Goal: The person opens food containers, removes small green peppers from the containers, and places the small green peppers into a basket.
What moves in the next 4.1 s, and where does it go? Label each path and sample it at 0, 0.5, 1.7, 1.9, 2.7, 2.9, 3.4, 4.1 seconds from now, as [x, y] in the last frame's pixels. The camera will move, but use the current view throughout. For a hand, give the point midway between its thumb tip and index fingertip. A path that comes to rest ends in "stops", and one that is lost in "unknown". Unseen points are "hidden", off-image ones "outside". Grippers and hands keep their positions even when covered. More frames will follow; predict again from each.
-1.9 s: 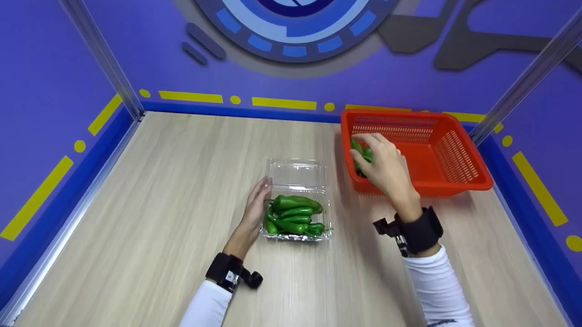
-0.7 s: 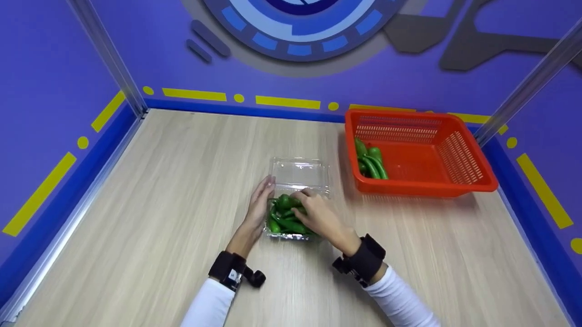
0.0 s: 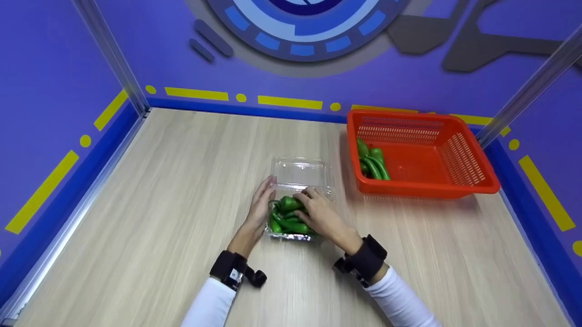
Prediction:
large plump green pepper: [295, 203] [296, 204] [298, 188] [300, 183] [309, 175] [314, 170] [335, 153] hidden
right hand: [297, 207] [298, 207] [301, 189] [303, 186] [311, 180] [315, 176] [336, 159] unknown

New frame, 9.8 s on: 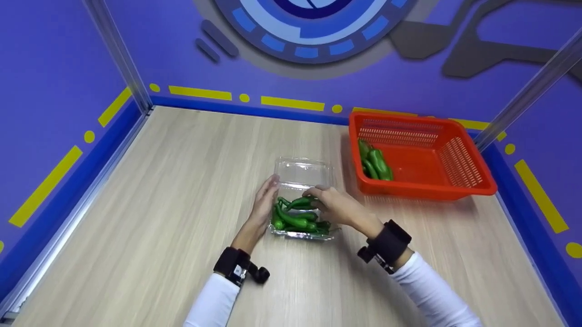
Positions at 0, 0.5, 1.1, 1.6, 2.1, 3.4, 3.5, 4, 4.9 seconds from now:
pair of dark green peppers: [304, 203] [307, 202] [312, 194] [322, 169] [335, 159] [385, 135] [388, 135] [391, 138] [389, 150]
right hand: [312, 205] [314, 204] [318, 194] [330, 173] [344, 161] [394, 141] [396, 141] [399, 144] [394, 156]

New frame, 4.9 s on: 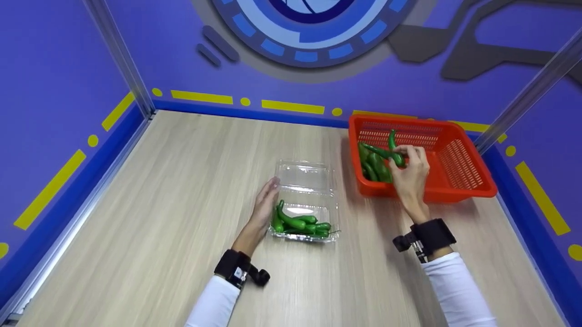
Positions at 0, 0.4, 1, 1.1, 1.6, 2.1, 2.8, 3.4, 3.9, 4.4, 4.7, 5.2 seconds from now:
pair of dark green peppers: [388, 153] [383, 158] [376, 165] [376, 165] [373, 165] stops
long curved green pepper: [293, 223] [293, 223] [293, 223] [293, 223] [293, 223] [293, 223] [293, 223] [293, 222] [294, 219] [300, 209] [304, 204] [308, 197]
right hand: [394, 159] [389, 165] [377, 170] [377, 170] [376, 172] [375, 167] [332, 188] [300, 228] [303, 224] [316, 214] [320, 210] [322, 202]

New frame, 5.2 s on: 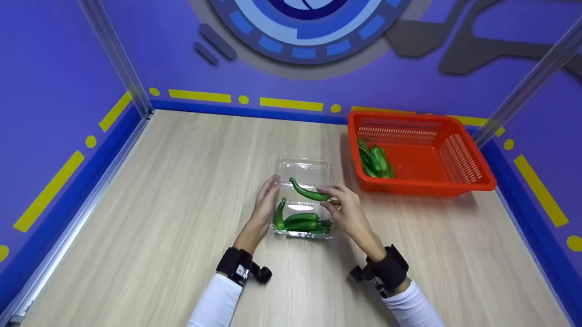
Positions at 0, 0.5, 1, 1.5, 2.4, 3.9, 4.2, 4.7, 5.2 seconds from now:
long curved green pepper: [308, 193] [317, 168] [337, 148] [357, 136] [388, 120] [391, 144] [389, 148] [381, 158] [381, 161]
right hand: [323, 199] [333, 176] [353, 155] [372, 147] [398, 134] [400, 153] [398, 157] [392, 165] [390, 169]

